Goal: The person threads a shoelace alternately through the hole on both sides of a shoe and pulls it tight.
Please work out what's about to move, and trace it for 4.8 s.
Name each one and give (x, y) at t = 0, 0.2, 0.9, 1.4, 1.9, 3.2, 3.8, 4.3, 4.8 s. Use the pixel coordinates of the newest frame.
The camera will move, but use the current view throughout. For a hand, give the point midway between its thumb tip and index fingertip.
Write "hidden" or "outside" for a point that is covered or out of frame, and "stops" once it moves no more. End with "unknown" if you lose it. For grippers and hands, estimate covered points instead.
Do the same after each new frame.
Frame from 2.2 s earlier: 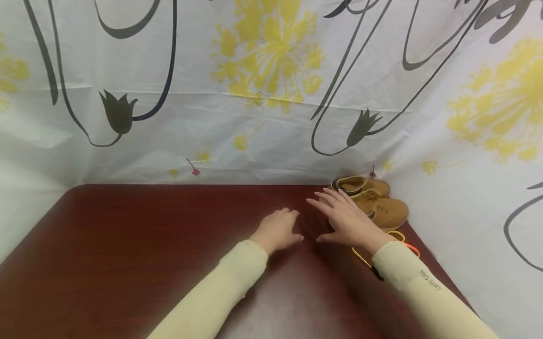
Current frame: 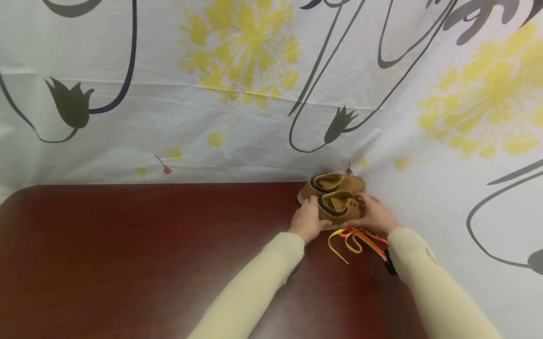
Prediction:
tan shoe: (346, 211) (342, 210) (328, 215) (312, 219) (303, 219) (252, 220) (231, 222) (231, 221) (237, 219)
left hand: (330, 211) (325, 212) (308, 216) (292, 218) (280, 217) (228, 218) (203, 222) (200, 218) (216, 205)
right hand: (354, 209) (349, 210) (334, 213) (319, 215) (311, 216) (267, 215) (269, 227) (303, 235) (352, 244)

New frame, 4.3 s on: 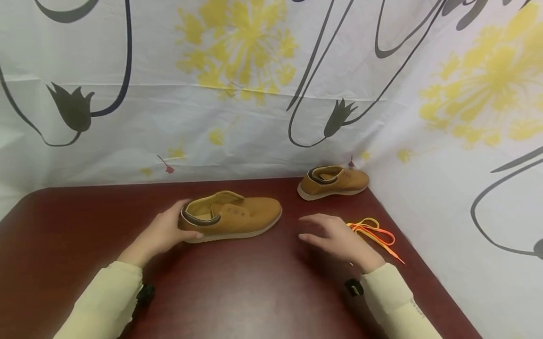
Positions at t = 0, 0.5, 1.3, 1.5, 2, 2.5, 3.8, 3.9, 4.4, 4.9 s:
yellow shoelace: (365, 227) (365, 227) (365, 227) (365, 227) (348, 225) (326, 219) (311, 239) (308, 244) (277, 263) (270, 263)
left hand: (202, 216) (217, 202) (246, 211) (246, 213) (249, 213) (247, 212) stops
right hand: (304, 230) (355, 237) (349, 241) (342, 242) (337, 243) (326, 220) (322, 152) (316, 154) (285, 189) (267, 203)

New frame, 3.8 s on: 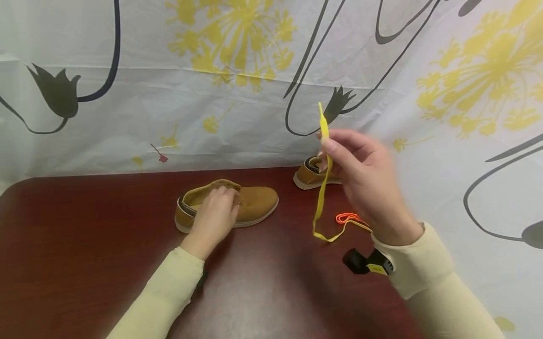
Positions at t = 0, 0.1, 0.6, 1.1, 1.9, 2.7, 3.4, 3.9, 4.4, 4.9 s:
yellow shoelace: (318, 231) (316, 235) (288, 256) (274, 255) (269, 257) (270, 256) (268, 255) (268, 255) (268, 256) (264, 258)
left hand: (243, 202) (243, 202) (242, 203) (241, 202) (242, 203) (242, 203) (233, 194) (233, 198) (242, 202) (243, 199)
right hand: (323, 142) (317, 144) (284, 179) (265, 193) (253, 214) (251, 214) (244, 210) (244, 211) (244, 211) (252, 205)

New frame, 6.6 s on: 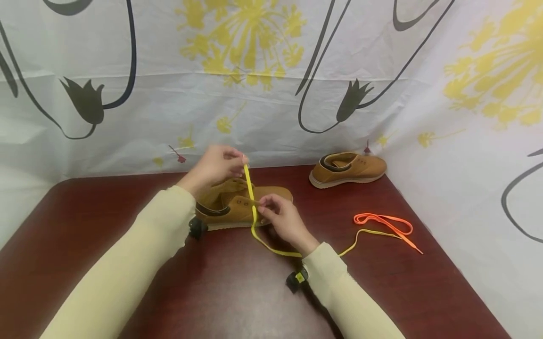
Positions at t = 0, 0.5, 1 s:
yellow shoelace: (276, 251) (263, 224) (254, 205)
left hand: (253, 162) (238, 126) (223, 90)

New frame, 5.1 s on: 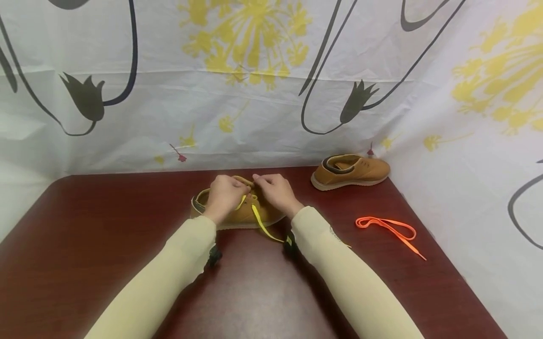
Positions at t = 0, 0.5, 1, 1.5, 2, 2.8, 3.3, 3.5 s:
left hand: (253, 191) (254, 192) (251, 191) (241, 176) stops
right hand: (258, 181) (253, 184) (254, 183) (254, 178) (254, 181) (260, 154) (266, 131) (268, 121)

